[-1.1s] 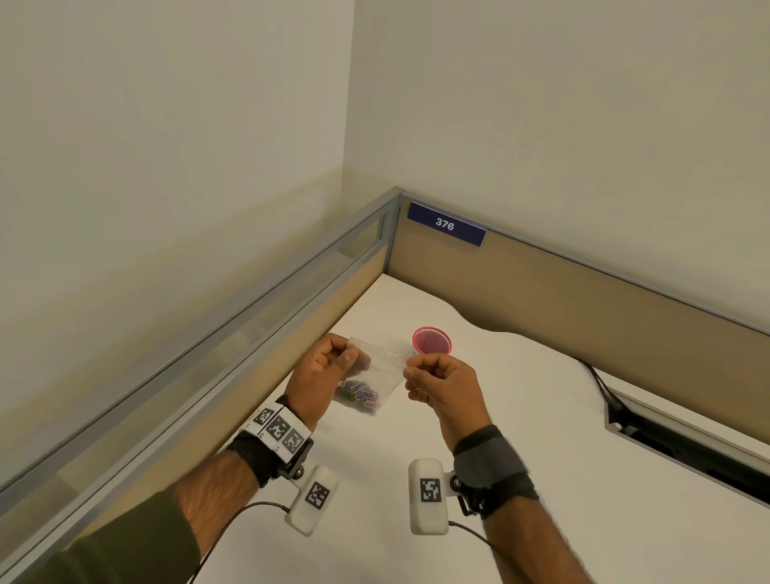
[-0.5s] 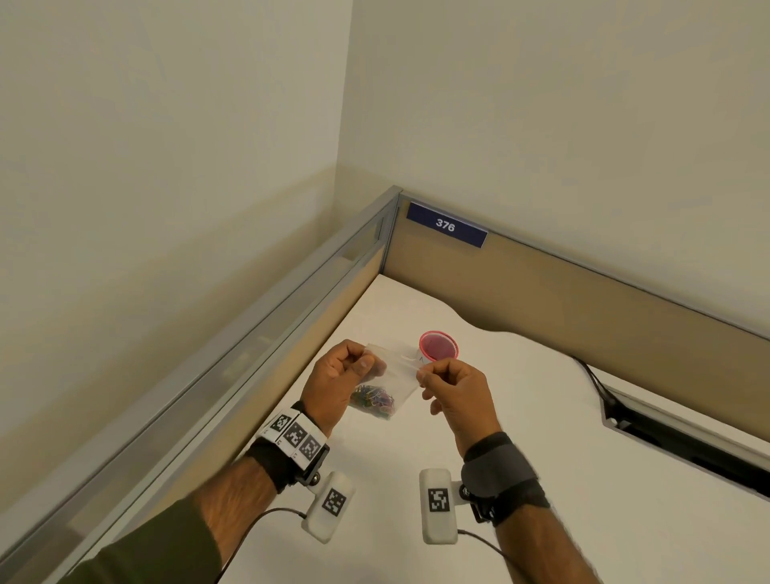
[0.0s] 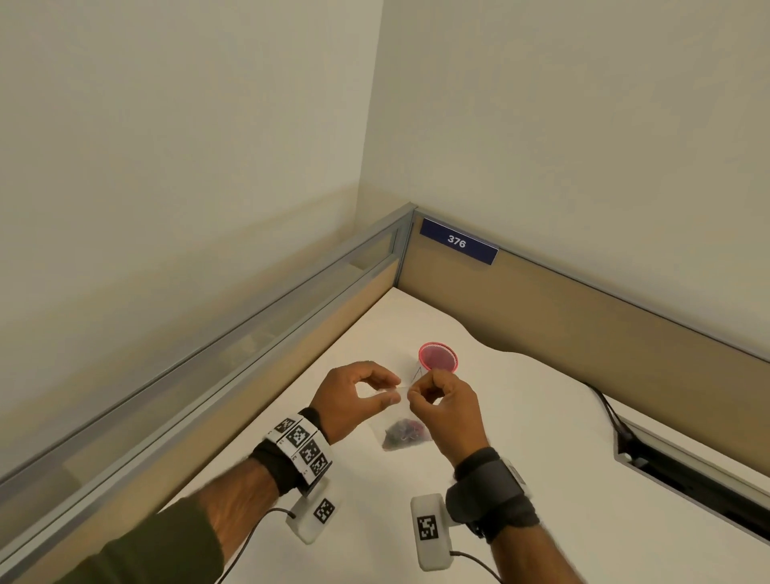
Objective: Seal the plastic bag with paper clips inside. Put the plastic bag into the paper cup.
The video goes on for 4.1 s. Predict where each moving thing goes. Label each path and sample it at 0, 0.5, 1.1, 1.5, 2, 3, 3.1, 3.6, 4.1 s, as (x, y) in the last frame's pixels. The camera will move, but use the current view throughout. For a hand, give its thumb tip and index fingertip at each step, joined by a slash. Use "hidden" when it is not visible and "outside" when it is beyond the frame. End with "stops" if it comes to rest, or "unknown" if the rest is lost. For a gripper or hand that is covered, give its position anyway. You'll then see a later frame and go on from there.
clear plastic bag of colored paper clips: (403, 419) (391, 413) (394, 418) (395, 416) (399, 417) (395, 403) (395, 405) (403, 390) (389, 417)
left hand: (398, 395)/(397, 380) (398, 390)/(396, 382) (400, 390)/(398, 388) (384, 391)/(384, 388) (377, 391)/(374, 392) (375, 381)/(380, 421) (376, 379)/(388, 427) (392, 378)/(395, 371) (381, 375)/(380, 353)
right hand: (412, 390)/(412, 393) (408, 388)/(409, 391) (411, 392)/(416, 396) (414, 395)/(419, 398) (419, 397)/(423, 399) (415, 392)/(415, 390) (414, 394)/(414, 392) (433, 374)/(430, 380) (406, 408)/(409, 401)

